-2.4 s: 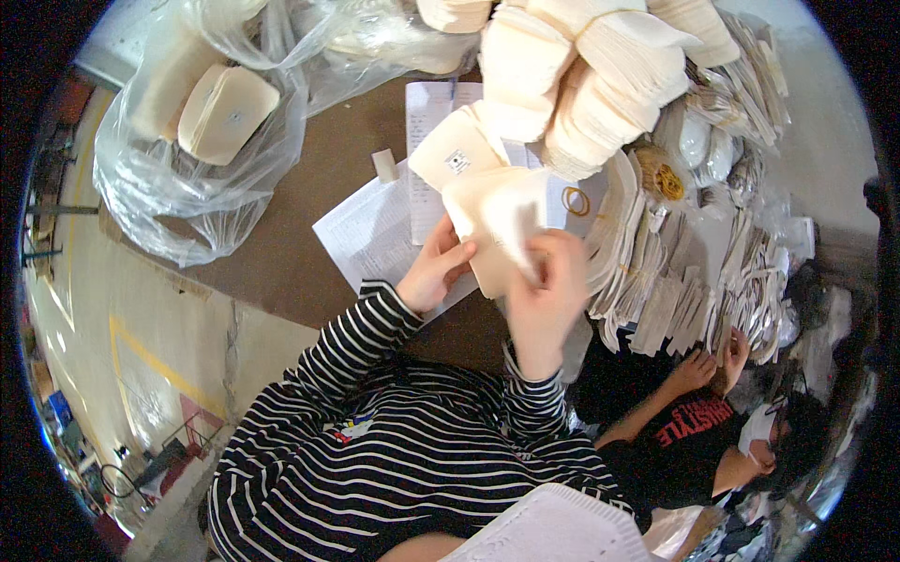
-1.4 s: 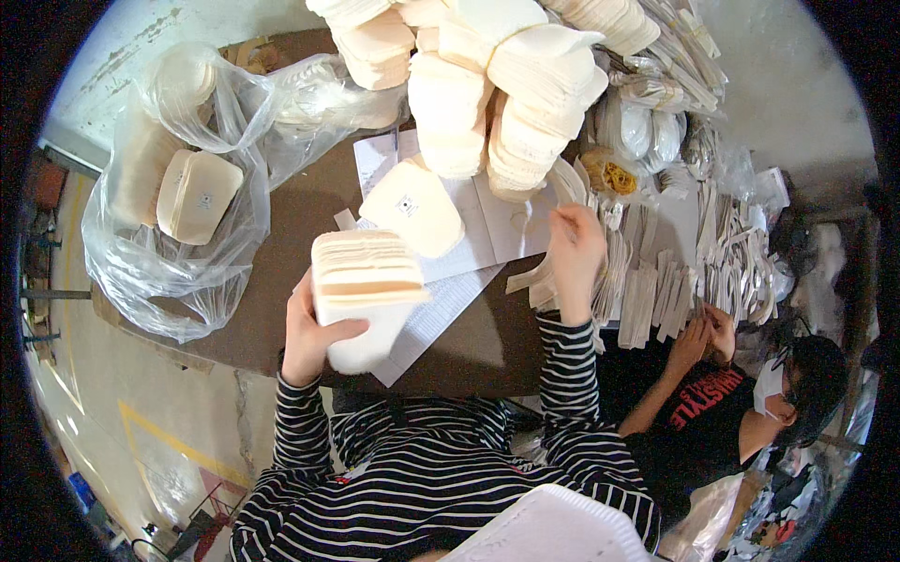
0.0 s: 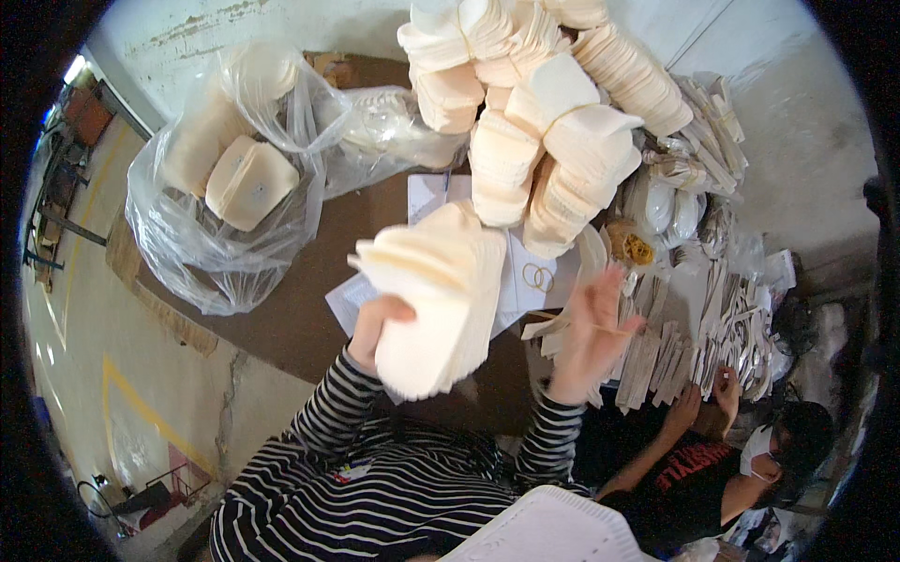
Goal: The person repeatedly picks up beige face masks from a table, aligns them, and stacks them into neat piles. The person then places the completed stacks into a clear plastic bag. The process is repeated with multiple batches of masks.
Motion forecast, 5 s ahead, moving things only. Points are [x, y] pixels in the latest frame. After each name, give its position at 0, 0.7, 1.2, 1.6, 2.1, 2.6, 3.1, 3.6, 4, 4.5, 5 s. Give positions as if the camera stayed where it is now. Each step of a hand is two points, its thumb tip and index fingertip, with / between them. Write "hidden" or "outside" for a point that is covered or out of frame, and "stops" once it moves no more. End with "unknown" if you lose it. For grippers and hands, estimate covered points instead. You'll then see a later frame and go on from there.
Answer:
stack of beige masks: [433, 302] [421, 413] [422, 276] [556, 290] outside [592, 37] [600, 69] stops
stack of labelled beige masks: [250, 183] [250, 183] [250, 183] [250, 183] [250, 183] [250, 183] [252, 182] [250, 170] [288, 181] [338, 247] [441, 246]
yellow rubber band: [598, 327] [450, 396] [425, 313] hidden hidden hidden hidden hidden hidden hidden hidden
left hand: [403, 316]/[442, 279] [449, 397]/[463, 374] [401, 277]/[405, 244] [448, 350]/[463, 281] [408, 327]/[422, 313] [372, 287]/[383, 274] [254, 181]/[229, 166] [247, 164]/[246, 152] [290, 212]/[257, 167] [309, 265]/[329, 242] [401, 254]/[382, 230]
right hand: [642, 323]/[626, 277] [440, 423]/[423, 355] [476, 329]/[483, 290] [532, 312]/[583, 280] [638, 38]/[696, 5] [603, 75]/[641, 41] [666, 106]/[699, 90] [636, 279]/[674, 242] [568, 314]/[592, 269] [449, 344]/[462, 292] [486, 259]/[495, 240]

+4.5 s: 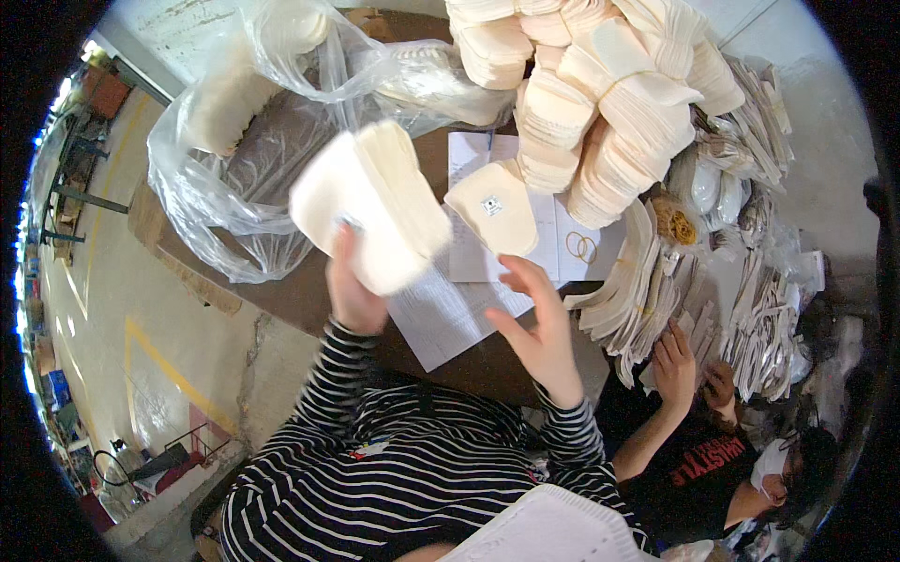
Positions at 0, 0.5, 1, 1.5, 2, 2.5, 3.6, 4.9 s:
stack of labelled beige masks: [371, 205] [483, 208] [478, 214] [479, 222] [481, 224] stops
left hand: [340, 224]/[362, 200] [440, 214]/[419, 188] [451, 246]/[433, 164] [455, 278]/[420, 193] [453, 287]/[428, 233] [442, 282]/[426, 259] [434, 284]/[429, 268] [430, 262]/[420, 231]
right hand: [488, 312]/[505, 259] [529, 224]/[539, 205] [494, 265]/[532, 225] [485, 286]/[514, 238] [477, 297]/[491, 258] [500, 301]/[517, 277] [508, 300]/[532, 277] [505, 298]/[513, 285]

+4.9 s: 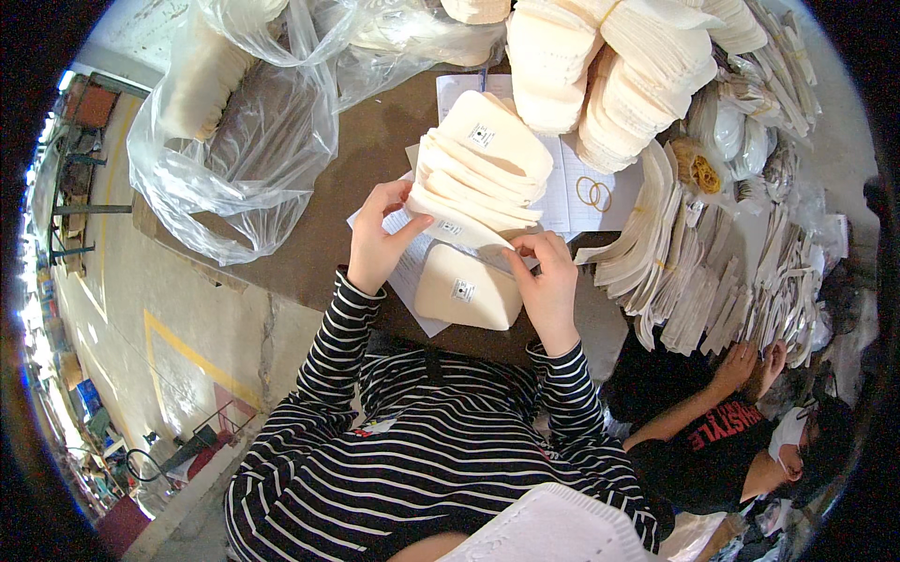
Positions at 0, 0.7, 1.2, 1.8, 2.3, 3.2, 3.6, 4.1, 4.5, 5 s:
stack of labelled beige masks: [478, 180] [482, 181] [472, 240] [468, 294] [467, 296] [466, 212] [460, 212] [463, 189] [455, 213] [460, 229]
left hand: [428, 218]/[414, 186] [438, 215]/[424, 185] [449, 249]/[449, 212] [439, 295]/[422, 252] [441, 340]/[484, 261] [432, 212]/[436, 193] [422, 203]/[421, 186] [433, 191]/[421, 149] [438, 227]/[437, 184] [432, 242]/[436, 201]
right hand: [511, 253]/[520, 239] [524, 246]/[540, 222] [501, 268]/[513, 237] [504, 312]/[522, 282] [491, 335]/[482, 274] [512, 235]/[503, 207] [502, 240]/[491, 211] [506, 225]/[508, 194] [504, 244]/[492, 203] [505, 253]/[499, 209]

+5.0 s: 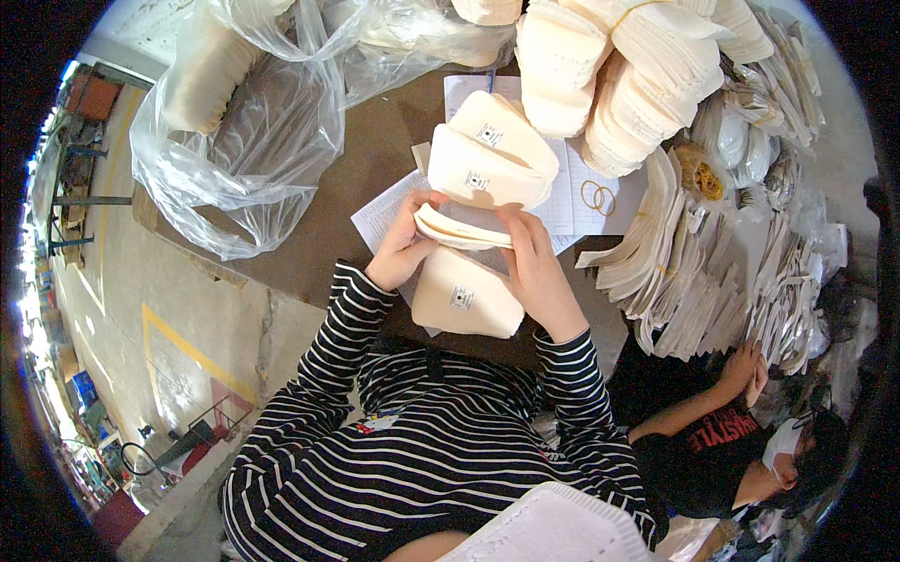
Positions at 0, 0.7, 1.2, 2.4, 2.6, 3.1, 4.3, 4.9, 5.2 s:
stack of labelled beige masks: [464, 229] [473, 279] [465, 295] [474, 208] [473, 211] [466, 204] [469, 210] stops
left hand: [436, 242]/[440, 200] [424, 277]/[426, 244] [421, 269]/[396, 214] [444, 216]/[428, 186] [441, 214]/[430, 198] [426, 203]/[418, 193] [418, 222]/[417, 211] [430, 231]/[435, 215] [439, 223]/[441, 204]
right hand: [509, 254]/[504, 210] [522, 297]/[529, 262] [523, 290]/[532, 255] [503, 238]/[507, 210] [503, 238]/[507, 209] [512, 232]/[511, 210] [506, 246]/[503, 231] [497, 252]/[492, 218] [493, 255]/[481, 226]

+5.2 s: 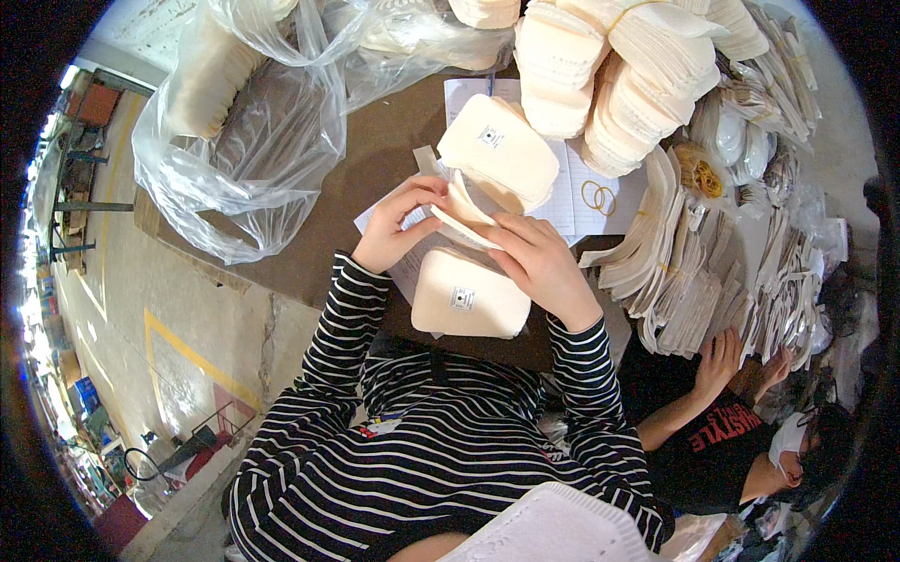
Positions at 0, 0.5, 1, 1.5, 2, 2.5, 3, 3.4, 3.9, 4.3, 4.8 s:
stack of labelled beige masks: [472, 214] [470, 216] [472, 227] [475, 251] [474, 296] [474, 295] [479, 160] [473, 169] [465, 202] [462, 203] [462, 213]
left hand: [442, 225]/[444, 206] [442, 238]/[435, 226] [429, 228]/[425, 220] [427, 246]/[431, 226] [435, 286]/[419, 235] [438, 222]/[413, 174] [457, 176]/[438, 117] [449, 198]/[414, 129] [432, 206]/[428, 179] [436, 215]/[432, 178] [443, 224]/[444, 201]
right hand: [495, 256]/[483, 228] [499, 258]/[488, 235] [515, 253]/[517, 227] [530, 270]/[524, 238] [515, 309]/[534, 264] [534, 221]/[552, 183] [518, 203]/[526, 173] [504, 218]/[508, 176] [502, 229]/[491, 187] [501, 233]/[487, 188] [500, 235]/[495, 205]

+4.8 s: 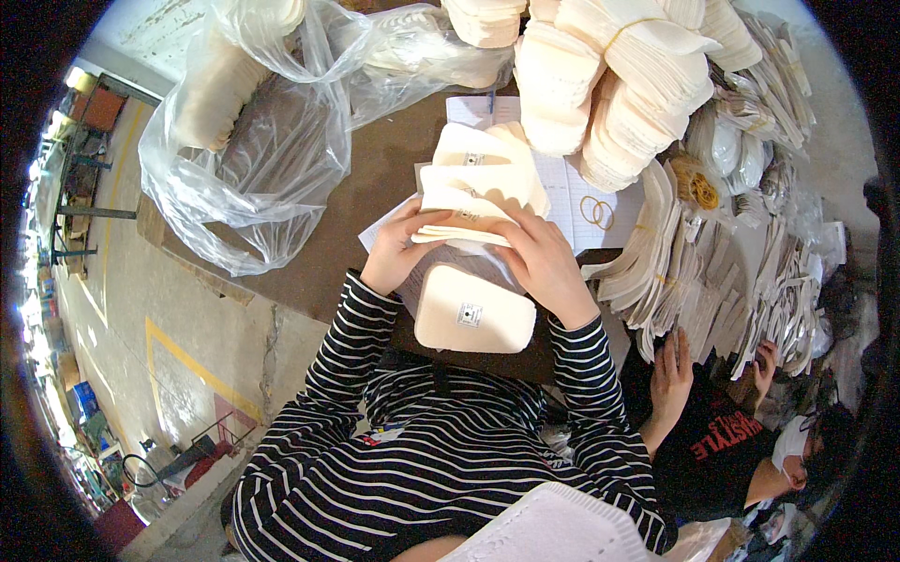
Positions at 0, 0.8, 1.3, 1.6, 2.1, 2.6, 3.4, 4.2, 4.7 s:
stack of labelled beige masks: [464, 229] [465, 229] [470, 236] [479, 312] [477, 325] [493, 327] [525, 275] [478, 254] [481, 253]
left hand: [445, 240]/[446, 217] [440, 237]/[433, 196] [436, 241]/[439, 218] [436, 307]/[436, 272] [451, 336]/[442, 284] [478, 353]/[482, 262] [472, 283]/[454, 214] [459, 227]/[503, 236] [461, 232]/[502, 241]
right hand: [500, 250]/[496, 221] [502, 256]/[498, 213] [528, 257]/[519, 230] [532, 335]/[535, 296] [503, 345]/[524, 292] [526, 359]/[544, 296] [528, 305]/[568, 265] [527, 269]/[534, 239] [527, 256]/[537, 233]

